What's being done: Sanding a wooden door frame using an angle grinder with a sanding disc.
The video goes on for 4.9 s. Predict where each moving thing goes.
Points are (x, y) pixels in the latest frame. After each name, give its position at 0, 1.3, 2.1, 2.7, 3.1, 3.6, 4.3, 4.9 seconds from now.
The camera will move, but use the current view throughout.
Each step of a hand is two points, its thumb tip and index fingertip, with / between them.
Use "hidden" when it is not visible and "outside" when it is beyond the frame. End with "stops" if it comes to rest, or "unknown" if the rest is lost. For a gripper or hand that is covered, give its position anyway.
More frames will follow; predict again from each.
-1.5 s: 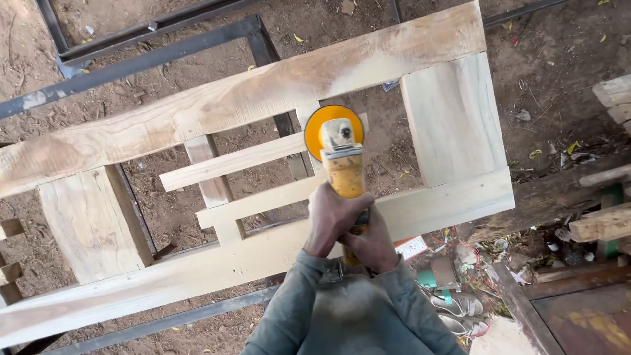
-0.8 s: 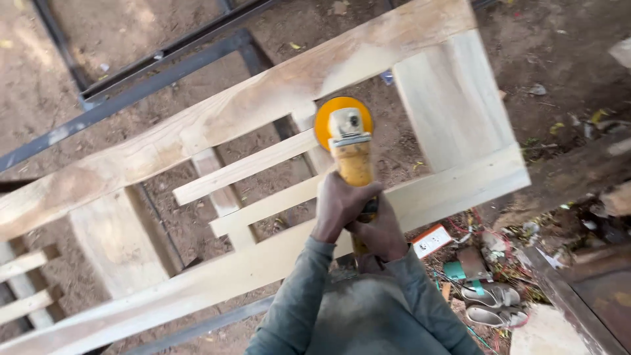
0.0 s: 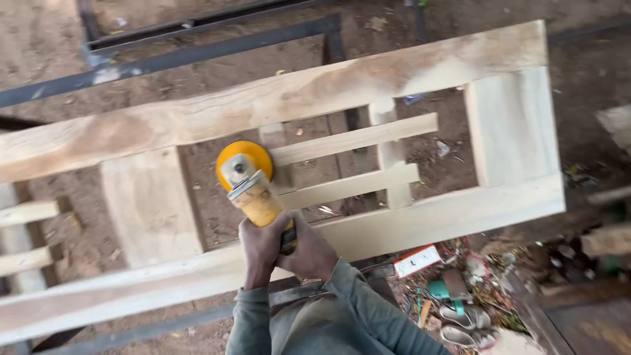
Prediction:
yellow angle grinder with sanding disc: (254, 198) (455, 169) (279, 207) (483, 191) (444, 214) (318, 236) (453, 224) (541, 200)
left hand: (288, 213)/(284, 212) (484, 199)/(459, 190) (310, 225)/(304, 221) (508, 222)/(485, 207) (471, 249)/(444, 230) (343, 264)/(336, 256) (477, 258)/(453, 241) (503, 297)/(499, 245)
right hand: (271, 259)/(286, 220) (435, 230)/(445, 206) (287, 266)/(306, 230) (458, 250)/(469, 224) (423, 275)/(437, 251) (314, 302)/(326, 271) (434, 284)/(444, 264) (514, 251)/(512, 227)

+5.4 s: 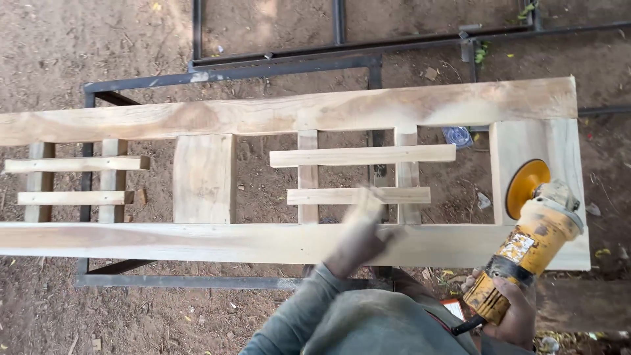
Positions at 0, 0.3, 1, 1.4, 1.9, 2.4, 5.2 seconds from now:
yellow angle grinder with sanding disc: (530, 242) (539, 242) (568, 269) (587, 273) (567, 251) (566, 264) (199, 321)
left hand: (400, 234)/(380, 191) (325, 164)/(284, 153) (457, 189)/(427, 155) (459, 198)/(459, 156) (327, 173)/(301, 151) (361, 215)/(321, 193) outside
right hand: (500, 282)/(483, 271) (509, 287)/(498, 272) (530, 307)/(523, 286) (546, 309)/(539, 288) (537, 296)/(527, 272) (532, 308)/(518, 285) (240, 345)/(253, 316)

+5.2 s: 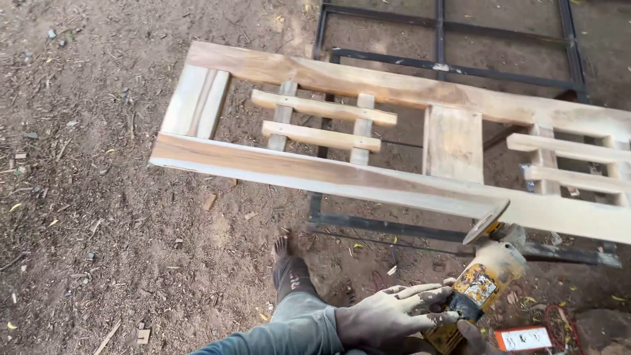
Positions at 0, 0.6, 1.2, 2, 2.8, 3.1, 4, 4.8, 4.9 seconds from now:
yellow angle grinder with sanding disc: (483, 279) (371, 183) (295, 152) (316, 150) (389, 163) (389, 160) (326, 150) (265, 147) (271, 147)
left hand: (417, 346)/(445, 321) (334, 252)/(338, 215) (305, 160)/(306, 173) (328, 159)/(324, 168) (397, 172)/(387, 178) (396, 175)/(385, 177) (332, 163)/(320, 168) (281, 158)/(275, 164) (285, 157)/(280, 163)
right hand: (456, 320)/(439, 299) (375, 229)/(372, 212) (287, 192)/(304, 171) (305, 192)/(320, 174) (368, 202)/(388, 192) (361, 197)/(383, 188) (301, 187)/(320, 176) (250, 178)/(272, 164) (257, 180)/(280, 168)

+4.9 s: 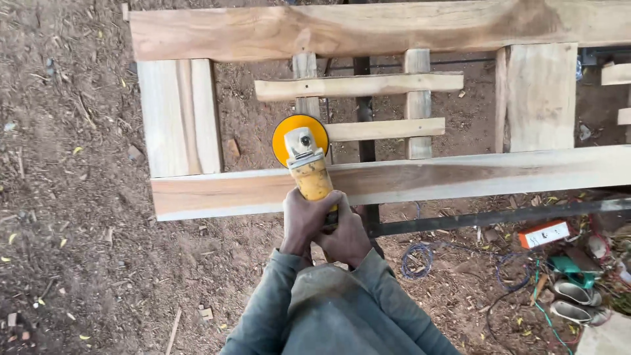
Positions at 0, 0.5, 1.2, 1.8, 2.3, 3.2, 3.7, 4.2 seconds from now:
yellow angle grinder with sanding disc: (312, 176) (383, 185) (436, 174) (314, 179) (416, 194) (398, 172) (416, 170) (399, 166)
left hand: (337, 194)/(326, 193) (409, 206)/(394, 205) (451, 201)/(427, 199) (342, 197)/(332, 195) (440, 219)/(422, 213) (420, 202)/(403, 195) (434, 201)/(414, 193) (422, 194)/(403, 188)
right hand: (307, 229)/(329, 201) (370, 238)/(392, 210) (412, 224)/(431, 204) (315, 232)/(335, 202) (398, 247)/(418, 222) (383, 223)/(412, 200) (390, 219)/(413, 200) (373, 216)/(398, 194)

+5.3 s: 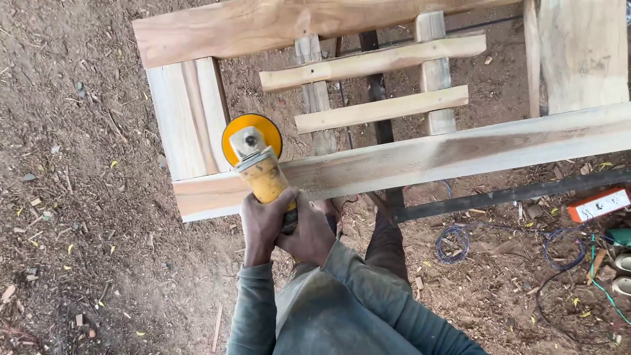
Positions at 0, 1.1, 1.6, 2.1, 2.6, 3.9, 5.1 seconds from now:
yellow angle grinder with sanding disc: (263, 177) (357, 150) (370, 157) (403, 170) (437, 161) (411, 153) (321, 142)
left hand: (293, 192)/(288, 192) (379, 171)/(369, 170) (395, 178)/(383, 178) (433, 189)/(419, 188) (469, 176)/(451, 175) (441, 178)/(419, 171) (344, 162)/(335, 162)
right hand: (271, 234)/(292, 198) (363, 211)/(374, 178) (368, 219)/(385, 187) (398, 230)/(416, 199) (431, 220)/(449, 190) (395, 207)/(418, 184) (306, 198)/(335, 167)

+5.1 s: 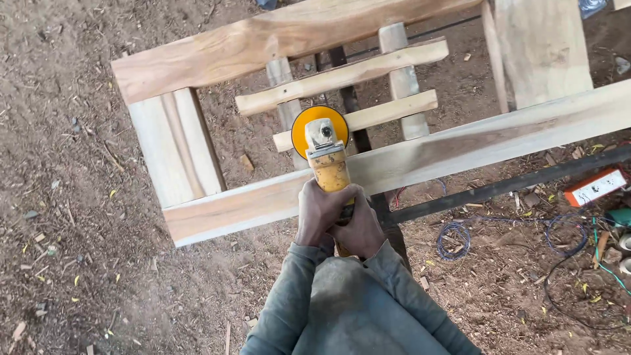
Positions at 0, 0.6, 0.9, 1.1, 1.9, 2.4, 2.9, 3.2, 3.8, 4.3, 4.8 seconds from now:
yellow angle grinder with sanding disc: (328, 168) (286, 186) (325, 182) (360, 172) (442, 106) (367, 117) (275, 161) (350, 147) (315, 159) (539, 202) (536, 114)
left hand: (353, 187)/(343, 185) (314, 202)/(309, 203) (351, 200)/(346, 200) (386, 194)/(377, 191) (472, 131)/(448, 131) (389, 138)/(367, 143) (301, 173)/(297, 176) (372, 170)/(357, 176) (352, 179)/(345, 179) (559, 227)/(532, 207) (553, 144)/(520, 137)
right hand: (320, 223)/(344, 190) (296, 243)/(314, 206) (331, 239)/(350, 202) (359, 231)/(381, 197) (429, 162)/(446, 141) (355, 174)/(369, 147) (284, 216)/(300, 183) (349, 207)/(365, 180) (326, 217)/(349, 183) (477, 245)/(505, 223) (487, 163)/(511, 147)

